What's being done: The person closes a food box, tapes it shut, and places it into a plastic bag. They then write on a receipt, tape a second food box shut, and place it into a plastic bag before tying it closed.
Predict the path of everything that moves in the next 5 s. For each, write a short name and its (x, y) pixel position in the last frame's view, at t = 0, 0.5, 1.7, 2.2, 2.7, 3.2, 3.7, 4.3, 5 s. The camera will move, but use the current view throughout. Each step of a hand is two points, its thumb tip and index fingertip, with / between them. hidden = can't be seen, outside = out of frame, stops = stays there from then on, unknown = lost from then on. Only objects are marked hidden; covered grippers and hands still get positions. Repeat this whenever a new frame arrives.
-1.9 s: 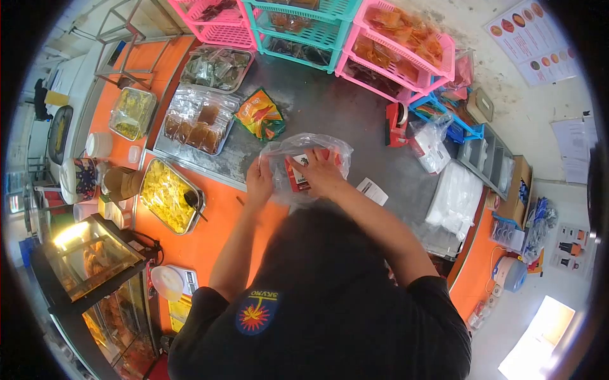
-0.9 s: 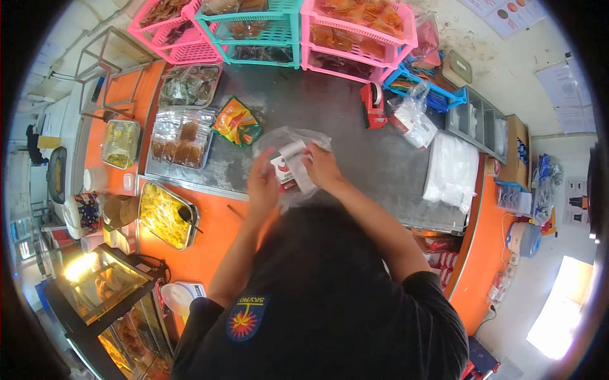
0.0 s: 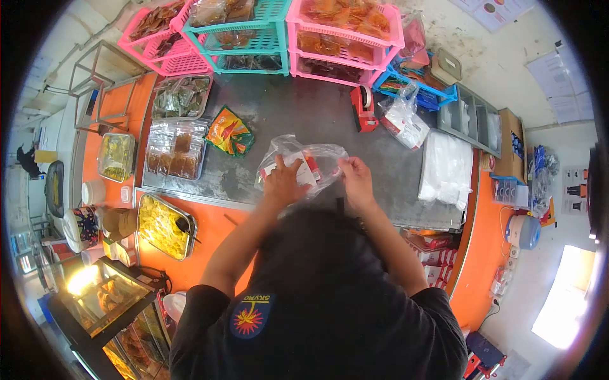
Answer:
red and white food box: (292, 171) (292, 171) (291, 177) (283, 179) (281, 179) (296, 177) (299, 175) (299, 175) (331, 171)
clear plastic bag: (300, 166) (295, 170) (292, 178) (282, 177) (272, 175) (295, 165) (285, 164) (284, 172) (321, 151)
white paper receipt: (302, 171) (303, 174) (299, 179) (292, 177) (284, 176) hidden hidden hidden (335, 162)
left hand: (308, 185)/(298, 158) (305, 189)/(298, 155) (304, 190)/(298, 168) (264, 177)/(261, 156) (278, 197)/(255, 155) (292, 182)/(288, 162) (293, 187)/(282, 159) (297, 175)/(283, 158) (304, 156)/(300, 159)
right hand: (340, 158)/(337, 161) (331, 170)/(330, 171) (341, 190)/(336, 160) (301, 177)/(302, 169) (303, 172)/(300, 165) (284, 187)/(283, 168) (276, 175)/(275, 160) (275, 168)/(274, 159) (333, 181)/(321, 183)

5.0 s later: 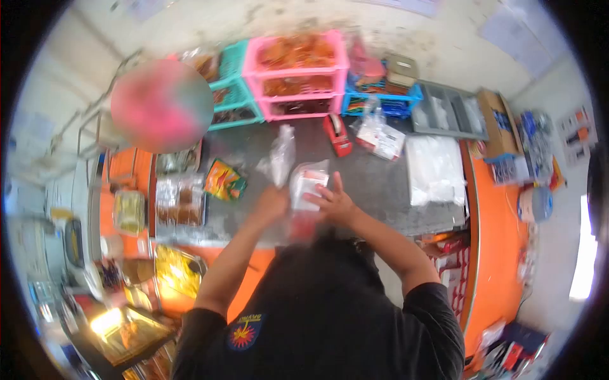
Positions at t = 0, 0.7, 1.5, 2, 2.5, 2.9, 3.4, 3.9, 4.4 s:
red and white food box: (308, 198) (353, 219) (381, 211) (389, 209) stops
clear plastic bag: (297, 182) (354, 211) (389, 202) (400, 202) (400, 205) (404, 202) (411, 200) (405, 207) (391, 199)
white paper receipt: (310, 189) hidden hidden hidden (448, 188) stops
thin white cable tie: hidden hidden hidden (434, 118) (416, 171) (406, 158) (400, 155) (399, 196) (407, 200)
left hand: (284, 190)/(282, 193) (349, 213)/(353, 200) (393, 210)/(385, 209) (402, 217)/(399, 208) (395, 216)/(395, 204) (414, 221)/(398, 202) (414, 212)/(409, 200) (404, 215)/(404, 200) (393, 207)/(387, 207)
right hand: (312, 206)/(298, 210) (371, 191)/(360, 195) (424, 111)/(422, 113) (435, 119)/(434, 119) (418, 166)/(418, 166) (410, 160)/(409, 161) (404, 160)/(403, 159) (405, 202)/(403, 197) (411, 202)/(410, 199)

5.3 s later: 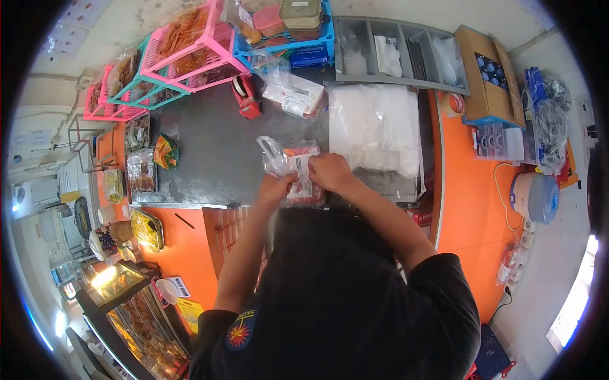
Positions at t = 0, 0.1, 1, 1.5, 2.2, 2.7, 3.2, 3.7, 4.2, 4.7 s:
right hand: (310, 170)/(312, 164) (311, 168)/(311, 161) (305, 168)/(303, 164) (308, 178)/(309, 179) (304, 176)/(305, 177) (301, 168)/(302, 170) (300, 168)/(299, 170) (300, 170)/(300, 171) (300, 175)/(302, 174) (309, 167)/(307, 164)

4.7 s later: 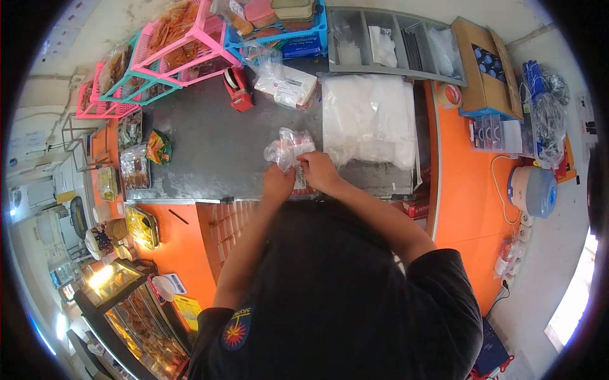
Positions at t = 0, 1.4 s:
left hand: (292, 166)/(286, 166) (298, 161)/(296, 155)

